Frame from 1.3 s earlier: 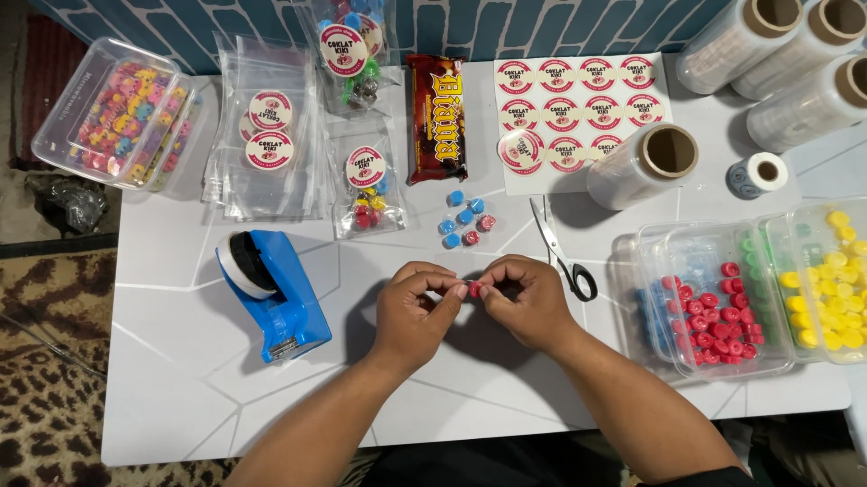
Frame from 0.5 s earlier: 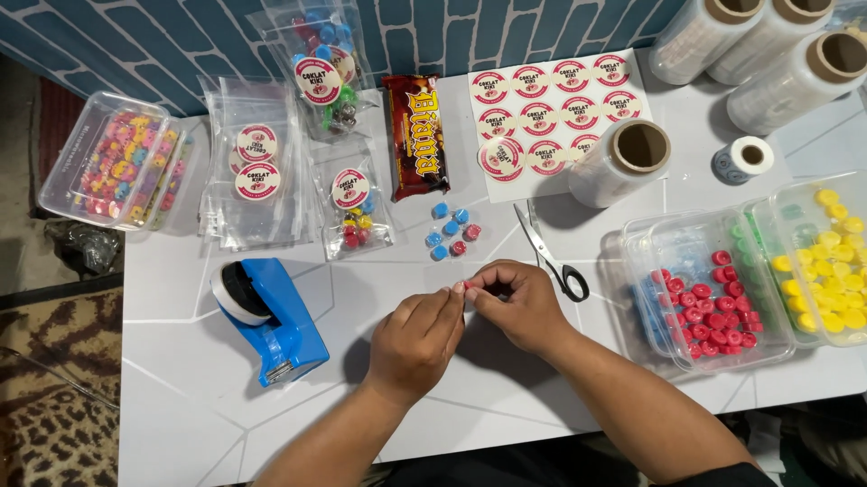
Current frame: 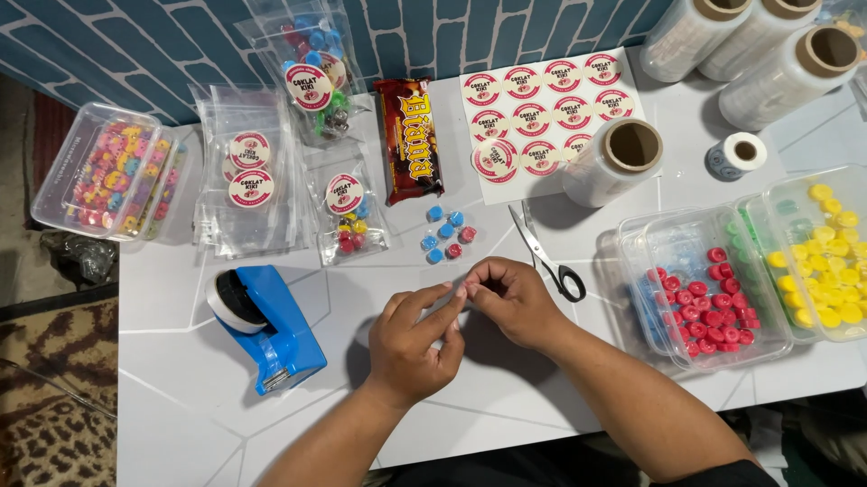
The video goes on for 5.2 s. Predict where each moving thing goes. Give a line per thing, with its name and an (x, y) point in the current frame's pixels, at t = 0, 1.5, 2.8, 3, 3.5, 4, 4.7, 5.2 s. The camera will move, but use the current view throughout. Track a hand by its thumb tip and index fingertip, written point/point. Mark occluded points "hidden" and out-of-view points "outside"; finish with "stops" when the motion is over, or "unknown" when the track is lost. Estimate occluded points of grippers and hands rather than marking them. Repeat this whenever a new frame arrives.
small red candy: (469, 287) (448, 297) (432, 288) (439, 293) (432, 288) (422, 281) (442, 290) (435, 281)
left hand: (451, 316)/(467, 294) (451, 301)/(449, 301) (429, 287)/(431, 291) (437, 292)/(439, 297) (431, 286)/(434, 293) (422, 281)/(424, 286) (436, 290)/(436, 293) (436, 281)/(437, 291)
right hand: (465, 290)/(467, 297) (455, 298)/(450, 293) (470, 277)/(466, 260) (454, 294)/(454, 283) (469, 276)/(465, 260) (468, 277)/(469, 283) (456, 287)/(457, 296) (451, 293)/(441, 286)

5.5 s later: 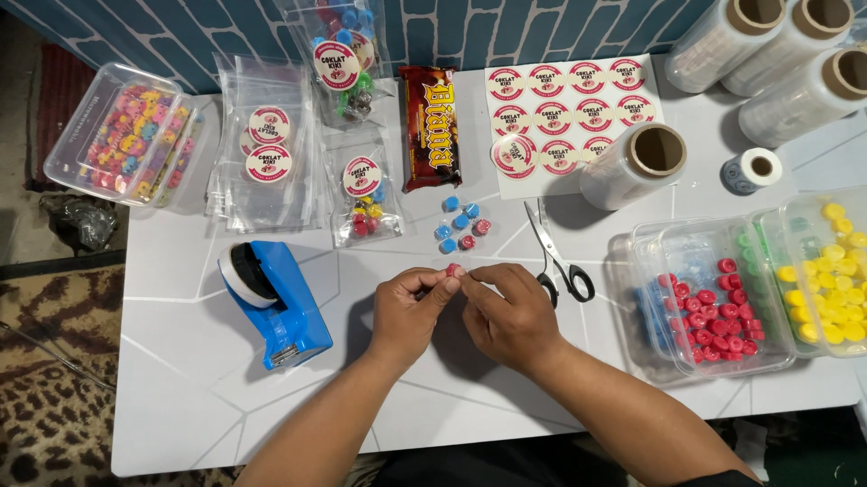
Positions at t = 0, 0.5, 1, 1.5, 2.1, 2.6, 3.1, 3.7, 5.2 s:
small red candy: (454, 271) (453, 279) (459, 282) (458, 283) (456, 276) (461, 275) (467, 274) (470, 281) (468, 292)
left hand: (459, 274)/(454, 276) (450, 280)/(453, 287) (455, 289)/(458, 293) (455, 279)/(459, 289) (455, 276)/(457, 278) (461, 277)/(459, 272) (466, 278)/(463, 271) (467, 287)/(466, 280) (475, 298)/(470, 276)
right hand: (475, 290)/(456, 277) (491, 275)/(483, 258) (466, 289)/(462, 277) (477, 286)/(463, 268) (464, 285)/(464, 286) (462, 282)/(462, 289) (470, 278)/(464, 286) (466, 283)/(464, 289) (473, 286)/(478, 300)

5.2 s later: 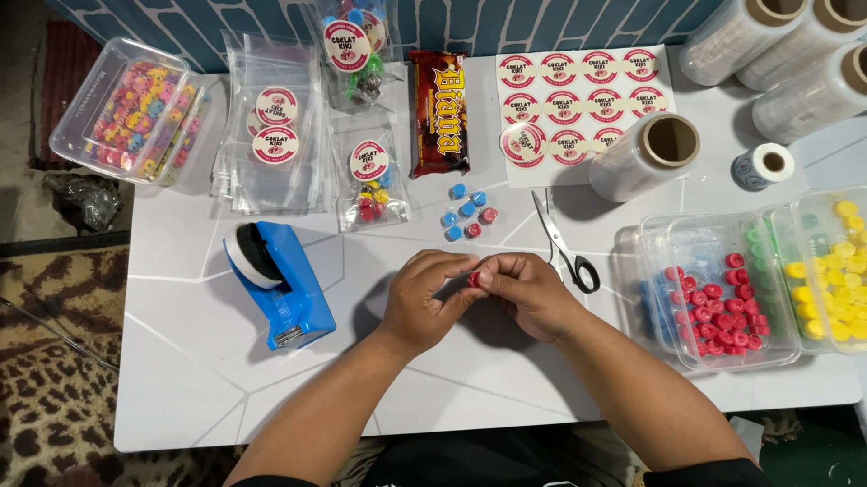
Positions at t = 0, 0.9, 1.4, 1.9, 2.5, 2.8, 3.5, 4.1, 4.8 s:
small red candy: (474, 279) (475, 280) (477, 284) (474, 289) (474, 289) (467, 282) (477, 282) (486, 259) (495, 233)
left hand: (482, 285)/(477, 263) (483, 283)/(480, 267) (488, 289)/(478, 274) (485, 295)/(482, 277) (484, 299)/(478, 278) (475, 284)/(470, 272) (463, 288)/(466, 281) (428, 276)/(423, 265) (433, 281)/(423, 276)
right hand: (479, 273)/(484, 288) (478, 267)/(479, 287) (476, 262)/(478, 289) (477, 285)/(486, 303) (476, 278)/(484, 300) (478, 262)/(471, 284) (473, 290)/(477, 272) (506, 244)/(504, 238) (492, 280)/(472, 268)

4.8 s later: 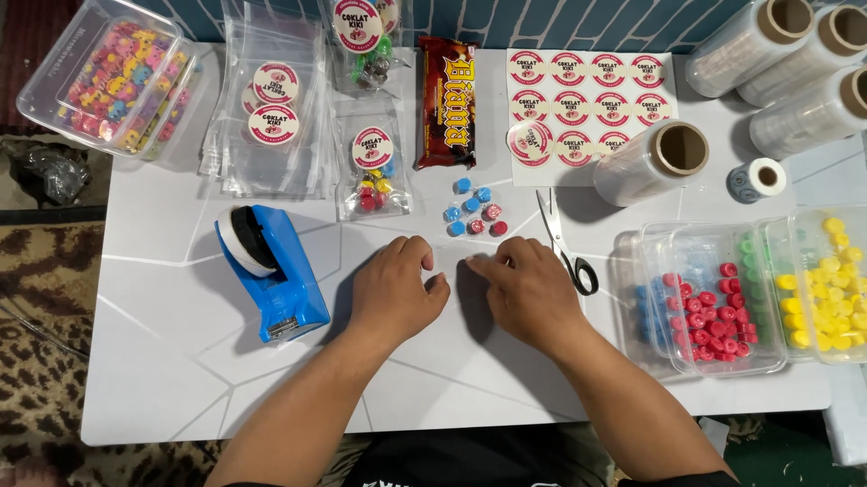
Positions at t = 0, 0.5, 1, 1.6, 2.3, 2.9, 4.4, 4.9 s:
clear tub of red candies: (713, 300) (713, 300) (708, 303) (569, 332) (502, 352) (495, 353) (487, 348) (484, 351)
clear plastic lid: hidden hidden hidden (696, 296) (704, 302) (729, 369) (490, 349) (487, 349)
left hand: (436, 277)/(427, 270) (452, 276)/(423, 272) (424, 257)/(416, 281) (434, 263)/(423, 285) (463, 310)/(457, 309) (451, 303)/(456, 296) (439, 302)/(462, 298) (440, 301)/(467, 282)
right hand: (495, 278)/(476, 265) (501, 289)/(487, 283) (676, 336)/(706, 330) (595, 399)/(599, 397) (650, 367)/(695, 339) (751, 419)/(787, 397) (473, 420)/(486, 323) (515, 410)/(493, 323)

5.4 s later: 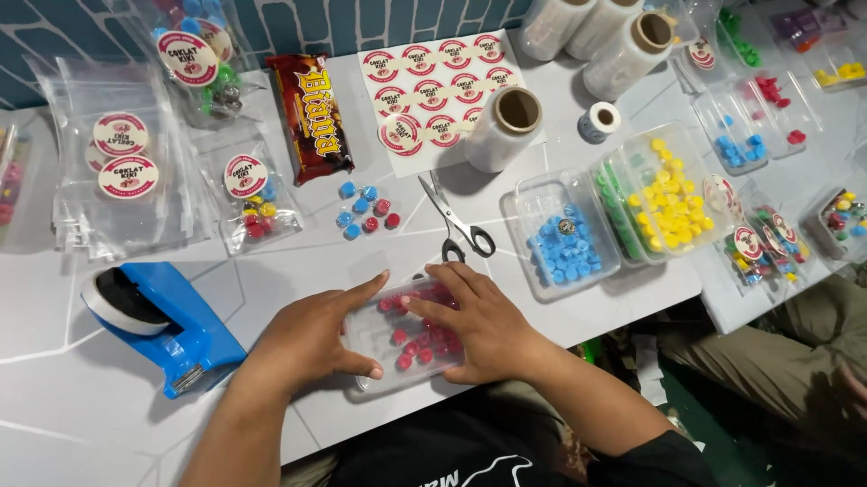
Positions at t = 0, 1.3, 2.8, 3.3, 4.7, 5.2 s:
clear tub of red candies: (406, 335) (583, 232) (573, 233) stops
clear plastic lid: (406, 331) (585, 227) (571, 229) stops
clear tub of yellow candies: (667, 189) (667, 189) (416, 352) (411, 350) (405, 347) (409, 342)
clear plastic lid: (669, 185) (669, 185) (415, 349) (410, 348) (403, 338) (411, 333)
left hand: (379, 376)/(382, 278) (376, 313)/(354, 253) (366, 303)/(358, 293) (397, 340)/(363, 312) (389, 327)/(367, 305) (390, 323)/(367, 310)
right hand: (449, 372)/(409, 303) (601, 242)/(614, 226) (470, 381)/(473, 376) (422, 306)/(427, 282) (432, 308)/(427, 306) (439, 317)/(423, 306)

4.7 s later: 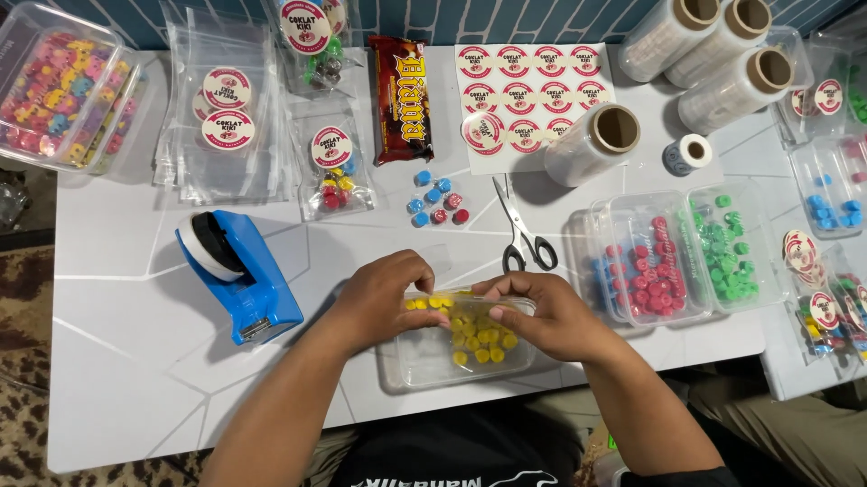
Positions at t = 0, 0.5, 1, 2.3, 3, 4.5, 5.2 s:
clear tub of yellow candies: (454, 342) (460, 338) (465, 341) (463, 340) (466, 340) (690, 255) (690, 255)
clear plastic lid: (458, 334) (469, 331) (473, 331) (667, 262) stops
left hand: (444, 320)/(426, 294) (447, 316)/(426, 300) (430, 351)/(423, 310) (425, 324)/(431, 324) (420, 317)/(433, 307) (379, 261)/(388, 253) (386, 258)/(396, 237)
right hand: (492, 310)/(486, 307) (499, 321)/(483, 306) (515, 330)/(495, 303) (690, 307)/(674, 305) (506, 372)/(501, 370) (449, 243)/(446, 236) (451, 242)/(454, 243)

